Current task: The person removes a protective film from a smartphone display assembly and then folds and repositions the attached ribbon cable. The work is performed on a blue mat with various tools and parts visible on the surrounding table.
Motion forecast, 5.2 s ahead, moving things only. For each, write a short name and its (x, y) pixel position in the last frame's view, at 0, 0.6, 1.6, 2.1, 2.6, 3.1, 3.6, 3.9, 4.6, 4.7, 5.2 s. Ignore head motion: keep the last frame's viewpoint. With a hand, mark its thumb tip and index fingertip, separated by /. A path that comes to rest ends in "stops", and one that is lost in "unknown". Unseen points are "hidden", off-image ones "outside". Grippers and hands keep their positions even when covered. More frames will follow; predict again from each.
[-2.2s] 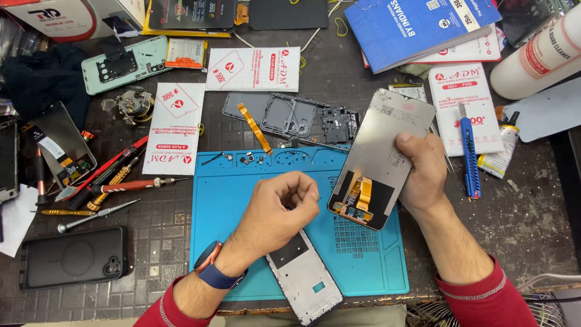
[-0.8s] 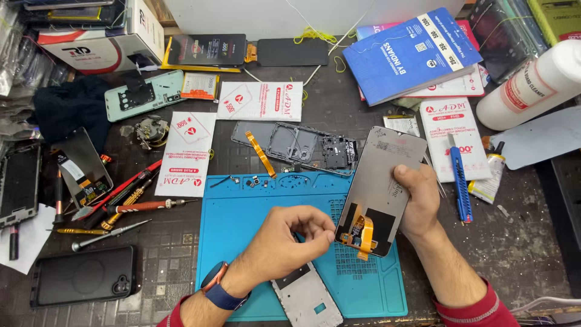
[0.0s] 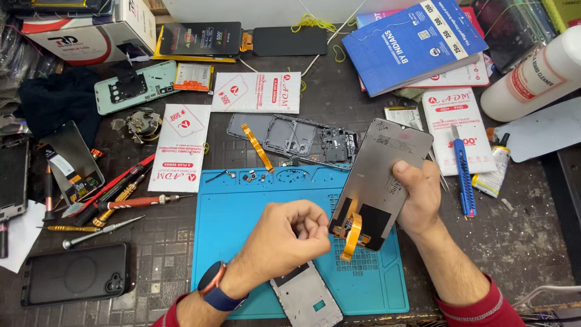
smartphone display assembly with orange ribbon cable: (381, 183) (376, 192) (364, 202) (363, 204) (365, 203) (359, 205) (369, 200) (364, 201) (368, 194) stops
left hand: (324, 236)/(323, 236) (332, 225)/(324, 222) (320, 231)/(317, 234) (319, 232)/(314, 235) (325, 229)/(324, 227) (321, 232)/(317, 233) (326, 228)/(325, 231) (325, 231)/(322, 233) (326, 223)/(326, 222) stops
right hand: (402, 166)/(378, 165) (395, 174)/(370, 170) (377, 188)/(357, 177) (378, 189)/(358, 186) (378, 187)/(358, 179) (374, 189)/(358, 195) (385, 180)/(364, 175) (380, 186)/(365, 188) (383, 180)/(360, 174) (383, 179)/(360, 174) (386, 178)/(366, 180)

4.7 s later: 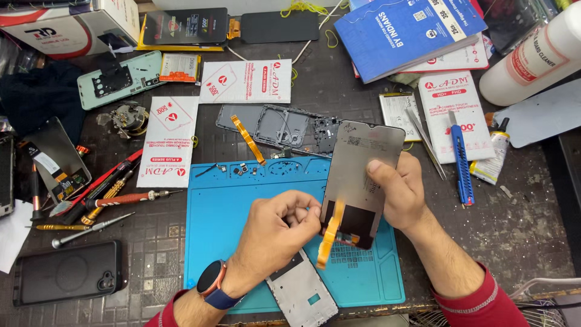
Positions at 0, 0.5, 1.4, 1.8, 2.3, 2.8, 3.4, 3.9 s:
smartphone display assembly with orange ribbon cable: (361, 184) (363, 184) (363, 197) (367, 197) (363, 197) (362, 197) (362, 180) (363, 178)
left hand: (318, 213)/(317, 213) (318, 210)/(320, 212) (302, 202)/(321, 220) (302, 207)/(327, 219) (299, 208)/(328, 220) (298, 208)/(324, 222) (307, 208)/(320, 202) (311, 210)/(313, 201)
right hand: (376, 167)/(353, 163) (379, 166)/(359, 169) (385, 205)/(369, 183) (386, 207)/(375, 178) (383, 204)/(367, 180) (379, 206)/(366, 179) (382, 176)/(364, 162) (379, 171)/(361, 171)

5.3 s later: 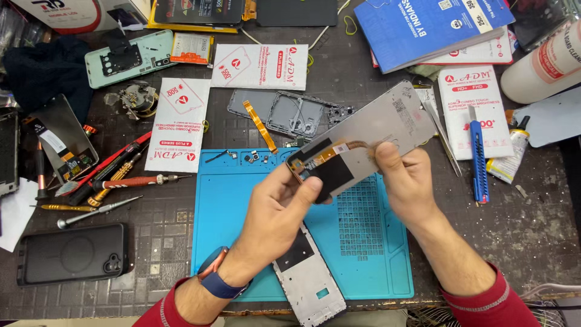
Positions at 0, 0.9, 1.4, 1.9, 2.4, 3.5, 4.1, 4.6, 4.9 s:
smartphone display assembly with orange ribbon cable: (361, 144) (332, 212) (332, 217) (332, 218) (332, 220) (333, 224) (328, 211) (331, 212) (335, 213)
left hand: (316, 182)/(325, 164) (316, 196)/(305, 200) (321, 200)/(308, 201) (322, 200)/(305, 203) (322, 202)/(309, 203) (323, 206)/(304, 208) (310, 189)/(301, 196) (314, 191)/(299, 198) (317, 193)/(303, 198)
right hand: (385, 144)/(362, 149) (339, 180)/(337, 181) (343, 186)/(340, 187) (341, 189)/(342, 191) (346, 194)/(350, 193) (344, 203)/(351, 194) (346, 175)/(346, 167) (334, 181)/(338, 174) (335, 181)/(343, 176)

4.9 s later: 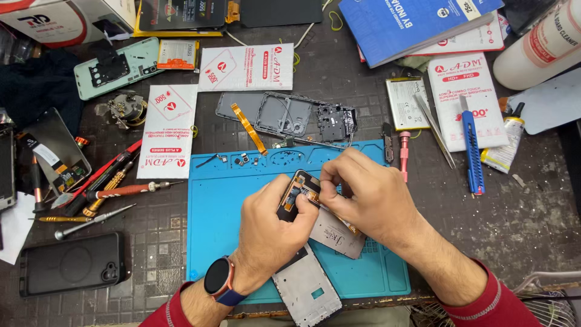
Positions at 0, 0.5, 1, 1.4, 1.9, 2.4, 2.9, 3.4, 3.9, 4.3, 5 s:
smartphone display assembly with orange ribbon cable: (324, 215) (323, 214) (324, 215) (325, 214) (328, 200) (309, 212) (308, 215) (308, 220) stops
left hand: (306, 195)/(291, 201) (306, 194)/(293, 202) (307, 195)/(293, 202) (307, 195)/(296, 198) (307, 186)/(304, 190) (296, 179)/(303, 181) (301, 180)/(302, 181) (309, 187)/(299, 193) (308, 185)/(292, 200) (302, 179)/(302, 189) (310, 187)/(302, 191)
right hand: (323, 183)/(330, 177) (328, 181)/(330, 173) (321, 182)/(330, 175) (332, 175)/(339, 164) (360, 154)/(362, 172) (346, 172)/(342, 175) (340, 186)/(339, 185) (339, 193)/(344, 195) (348, 187)/(349, 187) (344, 182)/(342, 182) (343, 190)/(342, 189)

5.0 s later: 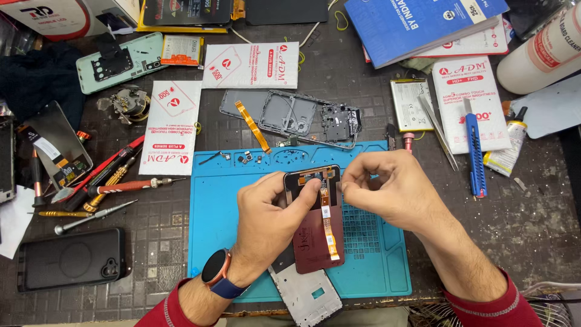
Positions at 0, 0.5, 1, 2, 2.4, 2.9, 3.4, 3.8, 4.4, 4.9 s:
left hand: (316, 186)/(307, 190) (315, 187)/(306, 194) (308, 178)/(311, 182) (309, 182)/(297, 200) (307, 180)/(298, 195) (303, 178)/(297, 195) (307, 185)/(306, 189) (314, 189)/(306, 194) (297, 176)/(300, 182) (296, 176)/(299, 180)
right hand: (348, 191)/(346, 190) (346, 191)/(350, 193) (381, 161)/(381, 172) (341, 183)/(340, 187) (339, 181)/(336, 182) (355, 162)/(354, 184) (337, 180)/(338, 185) (344, 183)/(345, 186) (358, 169)/(354, 181) (333, 193)/(335, 194)

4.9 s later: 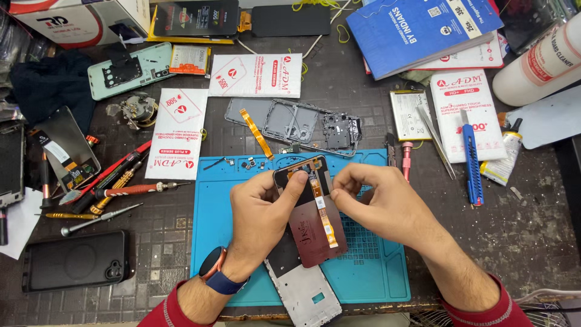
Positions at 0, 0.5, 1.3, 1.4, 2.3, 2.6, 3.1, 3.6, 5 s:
right hand: (336, 195)/(338, 196) (337, 194)/(338, 197) (337, 192)/(334, 196) (335, 194)/(337, 197) (334, 195)/(336, 197) (334, 196)/(340, 198) (339, 201)/(349, 201) (340, 199)/(349, 202) (334, 191)/(336, 196)

